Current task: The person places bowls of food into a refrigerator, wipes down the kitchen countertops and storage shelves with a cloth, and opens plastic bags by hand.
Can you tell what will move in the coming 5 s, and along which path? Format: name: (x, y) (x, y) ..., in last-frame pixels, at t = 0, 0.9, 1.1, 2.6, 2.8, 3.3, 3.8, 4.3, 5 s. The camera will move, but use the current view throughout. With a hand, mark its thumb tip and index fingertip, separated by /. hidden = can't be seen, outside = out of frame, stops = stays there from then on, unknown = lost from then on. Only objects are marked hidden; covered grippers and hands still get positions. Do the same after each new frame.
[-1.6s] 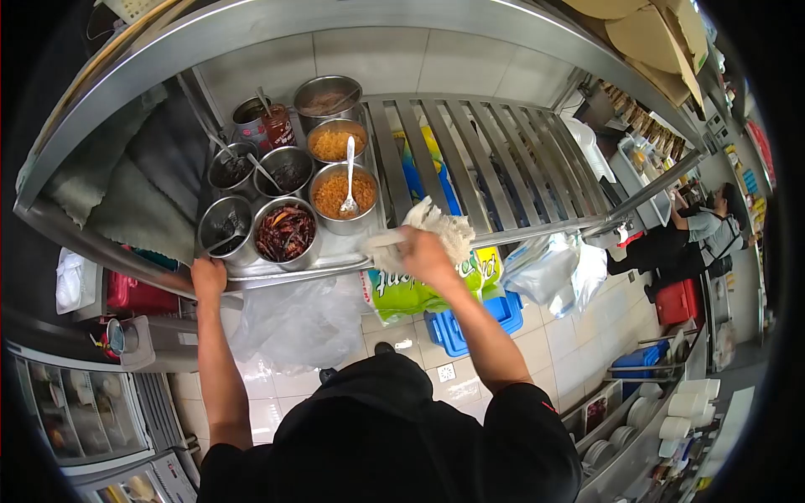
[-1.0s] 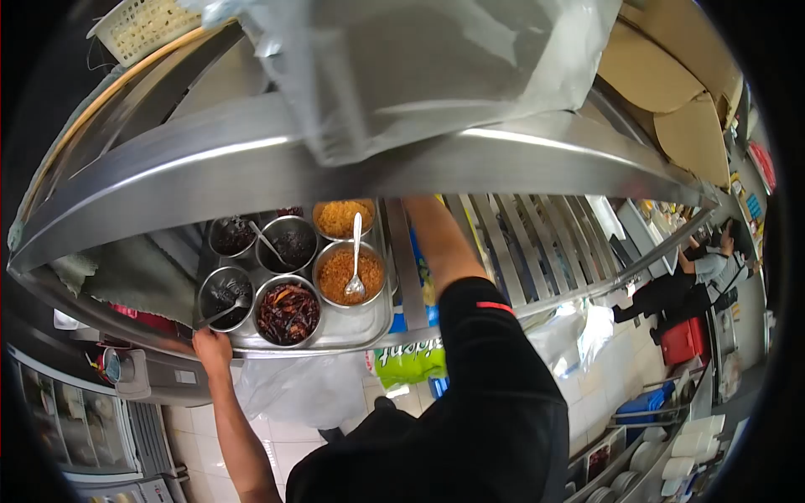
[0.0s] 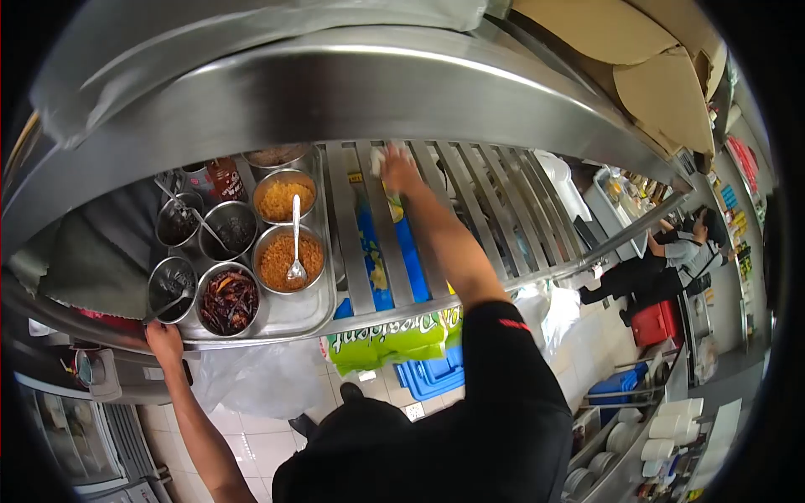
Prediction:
off-white wiping cloth: (385, 163) (508, 298) (450, 248) (449, 180) (489, 270) (486, 203) (532, 221) (585, 246) (501, 155)
left hand: (165, 319)/(164, 320) (198, 391)/(181, 382) (309, 445)/(301, 443) (387, 290)/(382, 285) (391, 290)/(385, 287) (386, 286)/(376, 289) (387, 301)/(379, 301) (392, 293)/(386, 289) (397, 281)/(386, 277)
right hand: (382, 167)/(384, 150) (515, 303)/(522, 279) (453, 234)/(458, 214) (454, 190)/(453, 169) (499, 269)/(492, 250) (485, 195)/(482, 180) (469, 178)/(471, 163) (579, 250)/(587, 230) (476, 152)/(472, 140)

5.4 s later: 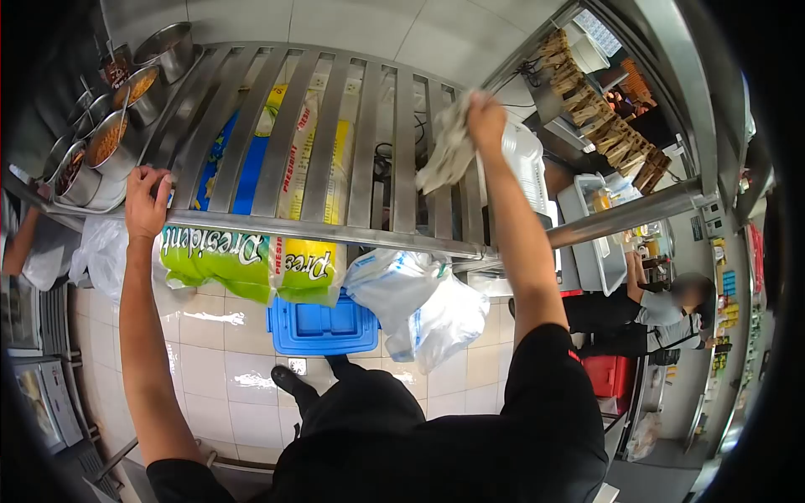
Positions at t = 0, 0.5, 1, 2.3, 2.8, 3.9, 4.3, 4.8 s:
off-white wiping cloth: (450, 142) (436, 154) (201, 218) (464, 275) (321, 340) (455, 157) (472, 110) (482, 126)
left hand: (166, 178)/(163, 173) (165, 178)/(161, 173) (151, 177)/(153, 171) (235, 413)/(228, 404) (328, 322)/(326, 282) (452, 162)/(457, 142) (461, 109)/(458, 95) (490, 147)/(492, 138)
right hand: (467, 97)/(470, 95) (437, 174)/(428, 164) (202, 250)/(192, 236) (448, 273)/(454, 258) (428, 406)/(427, 382) (535, 231)/(543, 224) (536, 240)/(549, 233) (519, 228)/(532, 219)

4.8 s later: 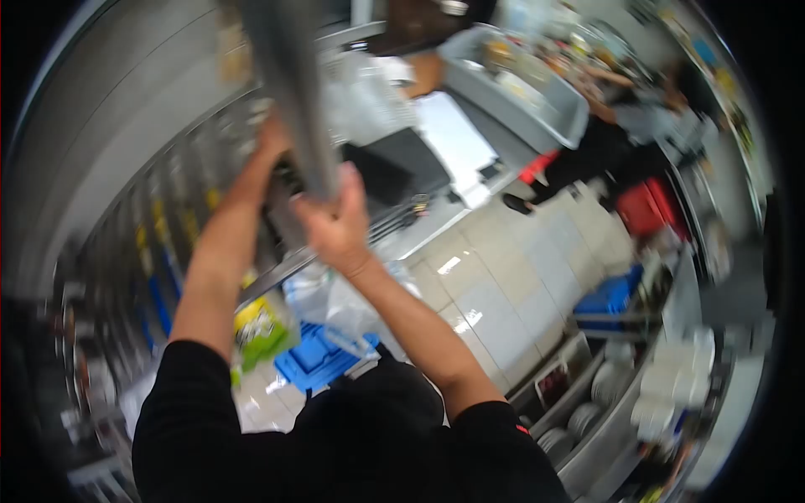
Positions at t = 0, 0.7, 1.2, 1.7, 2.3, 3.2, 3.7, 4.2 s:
off-white wiping cloth: (262, 116) (246, 299) (156, 345) (119, 331) (107, 330) (127, 384) outside outside
left hand: (285, 123)/(284, 112) (226, 313)/(235, 295) (166, 361)/(158, 353) (203, 474)/(183, 467) (293, 491)/(289, 490) (296, 487)/(295, 486) outside outside
right hand: (300, 215)/(307, 192) (317, 216)/(294, 206) (296, 250)/(282, 231) (101, 318)/(96, 295) (120, 344)/(114, 322) (138, 394)/(126, 395) outside outside

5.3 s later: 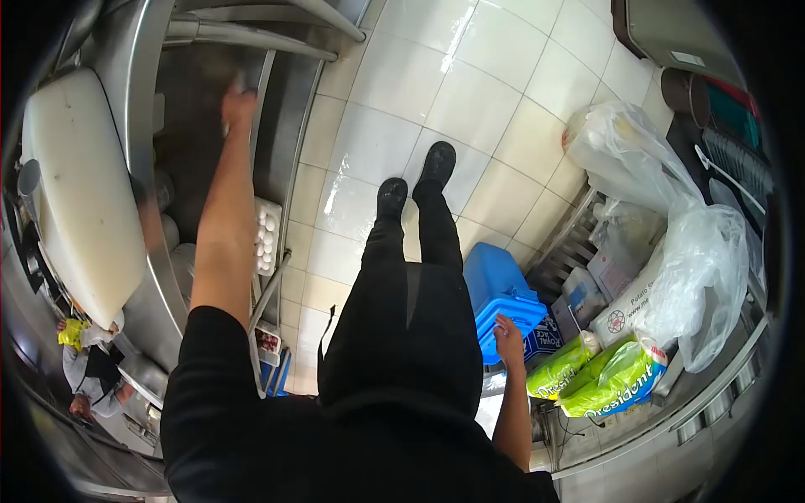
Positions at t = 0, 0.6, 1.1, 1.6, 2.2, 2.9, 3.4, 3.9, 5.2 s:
left hand: (247, 104)/(247, 95) (164, 345)/(168, 336) unknown
right hand: (495, 329)/(498, 316) (503, 292)/(503, 279) unknown

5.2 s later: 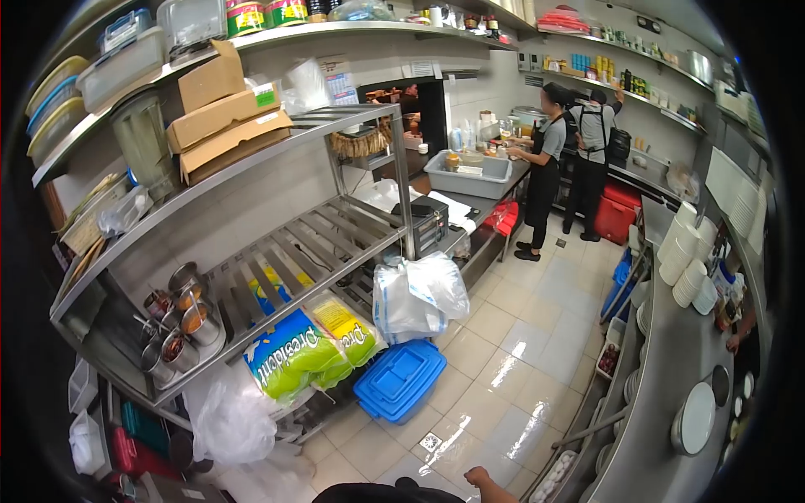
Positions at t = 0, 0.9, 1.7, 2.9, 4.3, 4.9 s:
left hand: (331, 481)/(329, 478) outside outside outside (155, 465)/(161, 470) (150, 423)/(154, 426)
right hand: (464, 475)/(468, 479) (446, 482)/(449, 484) (383, 494)/(387, 488) (226, 480)/(229, 479) (207, 448)/(216, 451) (179, 379)/(182, 380)

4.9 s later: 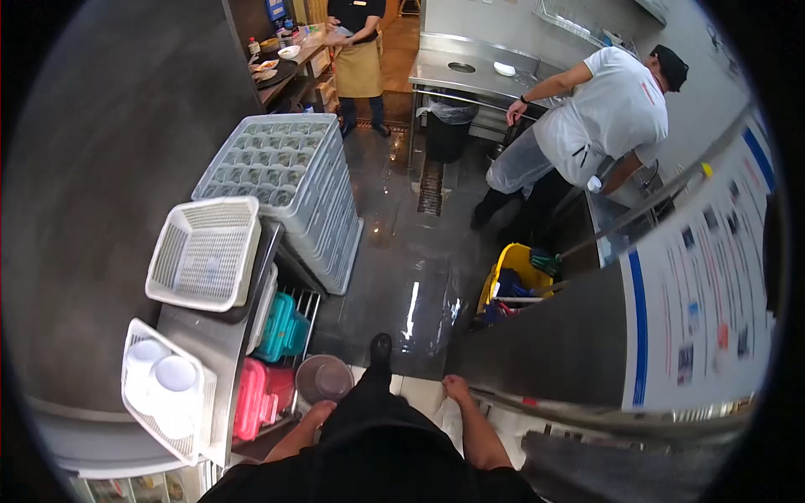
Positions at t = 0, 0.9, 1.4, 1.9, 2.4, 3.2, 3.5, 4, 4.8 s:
roll of white plastic bags: hidden (230, 55) (230, 55) hidden hidden (210, 66) (206, 70) (261, 39) (304, 43)
left hand: (335, 405)/(338, 408) (342, 235)/(339, 239) (373, 203)/(370, 208) (380, 146)/(369, 155) (330, 66)/(322, 68) (209, 68)/(205, 68) (207, 72)/(203, 71) (259, 41)/(256, 42) (274, 72)/(283, 75)
right hand: (443, 380)/(442, 379) (453, 261)/(451, 265) (458, 188)/(457, 190) (449, 173)/(450, 177) (433, 136)/(433, 138) (359, 107)/(361, 111) (346, 101)/(347, 103) (298, 55)/(295, 59) (317, 19)/(317, 21)

